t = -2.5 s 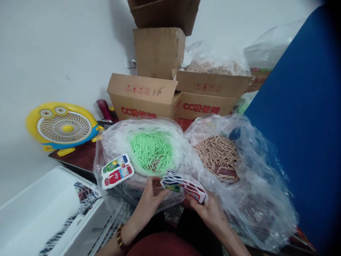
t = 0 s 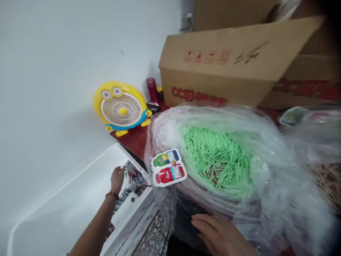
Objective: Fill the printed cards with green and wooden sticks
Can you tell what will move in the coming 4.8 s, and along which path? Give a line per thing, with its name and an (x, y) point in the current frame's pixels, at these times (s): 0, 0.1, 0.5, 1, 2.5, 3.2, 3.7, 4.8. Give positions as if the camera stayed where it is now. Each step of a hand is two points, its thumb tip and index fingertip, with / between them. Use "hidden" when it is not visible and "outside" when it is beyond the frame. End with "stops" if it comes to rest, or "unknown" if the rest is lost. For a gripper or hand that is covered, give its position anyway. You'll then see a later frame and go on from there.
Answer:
printed cola card: (168, 168) (168, 168) (171, 168) (169, 163) (230, 246) (225, 241) (225, 245) (232, 247)
right hand: (208, 229)/(194, 224) (214, 226)/(200, 219) (232, 245)/(215, 236) (237, 243)/(222, 236) (234, 213)/(244, 227) (226, 208)/(239, 222) (225, 208)/(236, 223) (238, 172)/(238, 174)

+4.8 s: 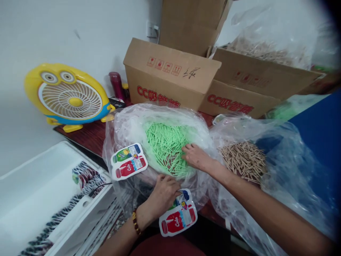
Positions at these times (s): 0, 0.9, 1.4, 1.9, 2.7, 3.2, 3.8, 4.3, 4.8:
printed cola card: (178, 214) (180, 210) (182, 210) (182, 213) (179, 210) (176, 205) (172, 198) (174, 193) (175, 181)
bunch of green sticks: hidden (178, 152) (178, 154) (176, 159) (174, 159) (180, 155) (185, 153) (183, 156) (182, 152)
left hand: (181, 193)/(181, 194) (179, 193)/(181, 193) (176, 196)/(178, 199) (176, 197)/(177, 201) (172, 196)/(172, 200) (168, 191)/(169, 196) (164, 182)/(165, 186) (168, 172)/(163, 180) (171, 162)/(168, 168)
right hand: (185, 159)/(185, 160) (180, 153)/(178, 155) (177, 155)/(176, 155) (173, 161)/(173, 159) (171, 161)/(169, 160) (176, 158)/(176, 157) (188, 148)/(187, 147) (188, 151)/(187, 149) (183, 149)/(178, 149)

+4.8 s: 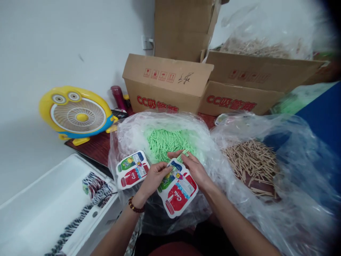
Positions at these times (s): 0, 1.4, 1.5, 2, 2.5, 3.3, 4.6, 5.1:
printed cola card: (177, 187) (174, 172) (175, 173) (173, 175) (171, 173) (178, 185) (187, 188) (193, 185)
bunch of green sticks: (182, 157) (167, 162) (166, 163) (165, 166) (163, 166) (169, 174) (179, 175) (185, 175)
left hand: (172, 167)/(171, 173) (163, 161)/(166, 161) (163, 160)/(165, 160) (166, 169)/(166, 163) (165, 169)/(165, 163) (171, 177)/(173, 170) (181, 176)/(180, 172) (187, 178)/(188, 175)
right hand: (182, 154)/(178, 154) (173, 149)/(167, 152) (172, 151)/(167, 153) (185, 137)/(182, 141) (181, 151)/(180, 157) (183, 142)/(182, 140) (183, 167)/(181, 169) (193, 169)/(193, 172)

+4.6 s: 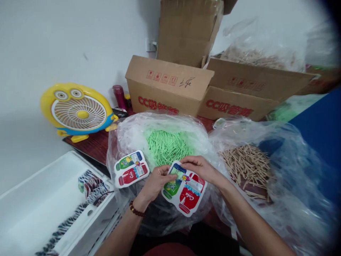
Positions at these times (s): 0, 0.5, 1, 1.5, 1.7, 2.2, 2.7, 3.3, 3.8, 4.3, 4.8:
printed cola card: (184, 188) (190, 185) (203, 194) (205, 192) (208, 196) (213, 211) (222, 214) (213, 212) (216, 214) (218, 216) (219, 217)
bunch of green sticks: (177, 176) (183, 175) (193, 180) (195, 182) hidden hidden hidden hidden hidden hidden hidden
left hand: (179, 176)/(178, 173) (185, 178)/(186, 176) (198, 188)/(197, 181) (202, 191)/(201, 185) (209, 193)/(205, 184) (218, 201)/(214, 199) (227, 208)/(220, 210) (218, 204)/(212, 205) (221, 206)/(214, 207) (223, 208)/(217, 209) (224, 208)/(217, 210)
right hand: (182, 168)/(179, 169) (191, 170)/(191, 173) (199, 176)/(198, 177) (208, 177)/(206, 177) (210, 181)/(209, 181) (221, 194)/(220, 196) (240, 170)/(235, 173) (226, 165)/(228, 168) (243, 172)/(242, 176) (258, 178)/(252, 179) (256, 180)/(249, 178)

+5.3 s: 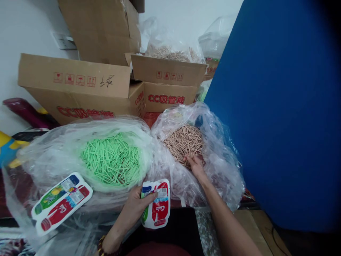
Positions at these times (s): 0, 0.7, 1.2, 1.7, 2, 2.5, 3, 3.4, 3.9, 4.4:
printed cola card: (156, 203) (162, 198) (171, 190) (172, 193) (171, 188) (169, 179) (164, 176) (158, 175) (153, 178) (150, 184)
bunch of wooden sticks: (191, 159) (193, 159) (193, 156) (185, 161) (186, 162) (175, 174) (171, 167) (165, 167) (160, 170) (158, 175)
left hand: (159, 193)/(157, 197) (164, 187)/(163, 189) (174, 181)/(174, 183) (173, 184)/(172, 185) (173, 181)/(173, 180) (173, 172)/(173, 172) (166, 169)/(165, 167) (157, 169)/(155, 166) (153, 175)/(153, 173) (152, 181)/(151, 175)
right hand: (187, 156)/(186, 156) (190, 156)/(190, 157) (194, 154)/(193, 152) (184, 158)/(182, 157) (182, 163)/(179, 162) (177, 167)/(169, 158) (168, 174)/(166, 168) (161, 175)/(161, 167) (160, 180)/(159, 172) (155, 185)/(155, 174)

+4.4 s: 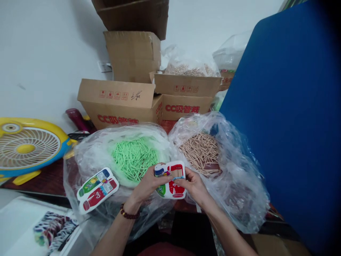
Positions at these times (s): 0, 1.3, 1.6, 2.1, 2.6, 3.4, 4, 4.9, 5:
printed cola card: (170, 180) (177, 181) stops
printed cola card: (97, 190) (97, 190) (97, 190) (99, 189) (96, 185) (117, 200) (127, 212) (140, 208) (139, 209)
left hand: (172, 177)/(170, 172) (170, 195)/(176, 183) (116, 181)/(119, 177) (96, 177)/(97, 173) (91, 171)/(92, 173) (105, 189)/(109, 185) (121, 191)/(120, 197) (133, 184)/(130, 195) (133, 184)/(130, 194)
right hand: (175, 180)/(174, 172) (185, 188)/(181, 183) (183, 192)/(181, 186) (150, 173)/(150, 176) (145, 171)/(146, 172) (139, 168)/(139, 171) (141, 162)/(142, 163) (141, 164)/(141, 163) (141, 167)/(139, 167)

